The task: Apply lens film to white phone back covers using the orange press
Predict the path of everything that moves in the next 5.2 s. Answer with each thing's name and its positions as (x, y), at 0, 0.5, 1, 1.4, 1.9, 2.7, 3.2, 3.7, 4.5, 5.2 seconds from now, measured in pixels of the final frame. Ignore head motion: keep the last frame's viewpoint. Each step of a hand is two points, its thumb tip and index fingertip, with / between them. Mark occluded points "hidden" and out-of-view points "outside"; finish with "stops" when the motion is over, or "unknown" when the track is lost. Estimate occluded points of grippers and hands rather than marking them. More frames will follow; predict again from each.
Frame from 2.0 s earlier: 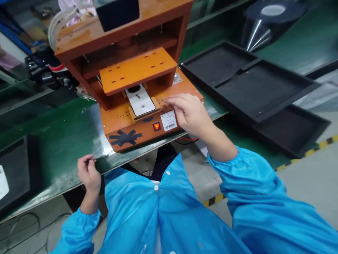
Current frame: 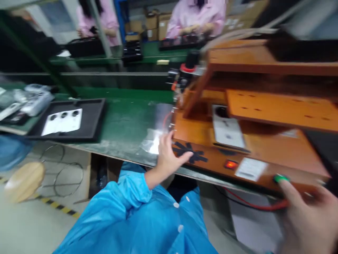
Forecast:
white phone back cover: (74, 119) (72, 122) (102, 129) (124, 134) (123, 135) (123, 135) (123, 135) (123, 135) (123, 135) (132, 143)
clear film backing sheet: (153, 142) (153, 142) (153, 142) (153, 142) (153, 142) (149, 154) (145, 152) (145, 152) (154, 147) (150, 141)
small clear lens film: hidden hidden hidden hidden hidden hidden hidden (148, 137) (149, 136) (132, 130)
left hand: (190, 154)/(172, 132) (87, 119)/(78, 120) unknown

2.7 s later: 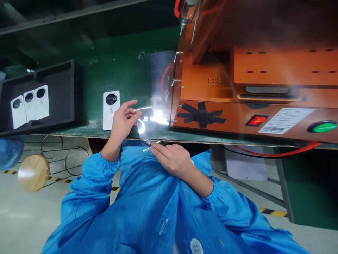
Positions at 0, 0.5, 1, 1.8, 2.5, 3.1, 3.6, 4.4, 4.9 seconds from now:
white phone back cover: (111, 110) (111, 110) (111, 110) (111, 110) (125, 118) stops
clear film backing sheet: (148, 127) (143, 125) (144, 125) (154, 117) (148, 111) stops
small clear lens film: hidden hidden (143, 107) (145, 105) (121, 101) (117, 109) stops
left hand: (140, 114)/(137, 103) (139, 112)/(142, 110) (141, 112)/(143, 109) (149, 114)/(143, 100) (134, 138)/(128, 126) (133, 138)/(127, 125) stops
right hand: (155, 153)/(149, 149) (145, 105)/(145, 110) (147, 106)/(145, 107) (149, 103)/(149, 106) (124, 101)/(125, 105) (120, 105)/(120, 109) (119, 103)/(122, 108) (121, 102)/(123, 107) (120, 107)/(123, 103)

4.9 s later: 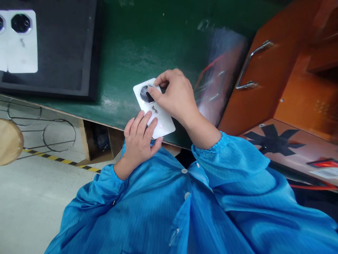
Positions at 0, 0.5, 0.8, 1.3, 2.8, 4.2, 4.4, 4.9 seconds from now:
white phone back cover: hidden hidden hidden hidden (290, 180) (283, 190) (279, 183) (267, 158)
white phone back cover: (154, 108) (151, 106) (153, 124) outside outside outside outside outside
small clear lens film: (148, 94) (147, 93) (157, 104) outside hidden hidden hidden hidden
left hand: (161, 137)/(157, 120) (155, 135)/(156, 118) (133, 128)/(135, 112) outside (313, 197)/(262, 178) (273, 190)/(255, 188) (268, 176)/(254, 175) (257, 160)/(246, 162)
right hand: (151, 89)/(156, 85) (160, 137)/(155, 118) (166, 153)/(160, 145) outside outside outside outside outside

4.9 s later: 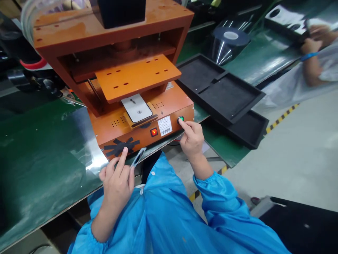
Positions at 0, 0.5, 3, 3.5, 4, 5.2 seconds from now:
white phone back cover: (137, 159) (146, 176) hidden hidden hidden hidden
white phone back cover: hidden hidden outside hidden hidden (55, 183)
clear film backing sheet: (94, 161) (94, 161) (94, 161) (94, 161) (94, 161) (95, 172)
left hand: (131, 166)/(130, 171) (139, 177)/(143, 178) (98, 188)/(100, 186) unknown
right hand: (187, 129)/(178, 119) (211, 114)/(211, 105) unknown

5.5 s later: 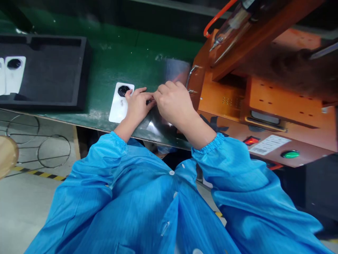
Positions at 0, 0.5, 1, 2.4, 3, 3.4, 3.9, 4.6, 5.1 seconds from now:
white phone back cover: (121, 103) (121, 103) (123, 105) (134, 117) stops
small clear lens film: hidden (161, 110) (155, 98) (131, 107) (130, 107) stops
left hand: (152, 100)/(154, 103) (160, 111)/(162, 97) (138, 119)/(129, 97) (138, 141)/(137, 130) stops
right hand: (156, 95)/(154, 101) (161, 102)/(161, 105) (160, 94)/(163, 100) (134, 104)/(137, 108) (133, 103)/(136, 107) (134, 104)/(135, 105) (133, 105)/(135, 106) (141, 93)/(136, 101) (141, 119)/(131, 113)

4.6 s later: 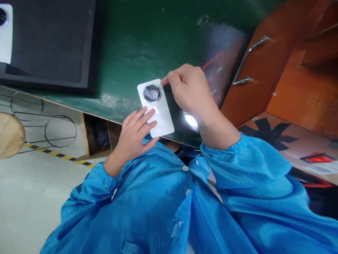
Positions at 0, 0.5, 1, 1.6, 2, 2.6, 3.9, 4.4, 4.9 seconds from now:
white phone back cover: hidden hidden hidden hidden outside (261, 178) (268, 155) outside outside
white phone back cover: (156, 108) (155, 108) (219, 154) outside outside outside outside hidden hidden
small clear lens film: hidden hidden hidden hidden outside (273, 175) (277, 154) outside outside
small clear lens film: (152, 93) (152, 92) (224, 119) outside hidden hidden hidden hidden hidden
right hand: (171, 74)/(161, 86) (171, 113)/(157, 103) (267, 195)/(234, 173) outside outside outside outside outside outside

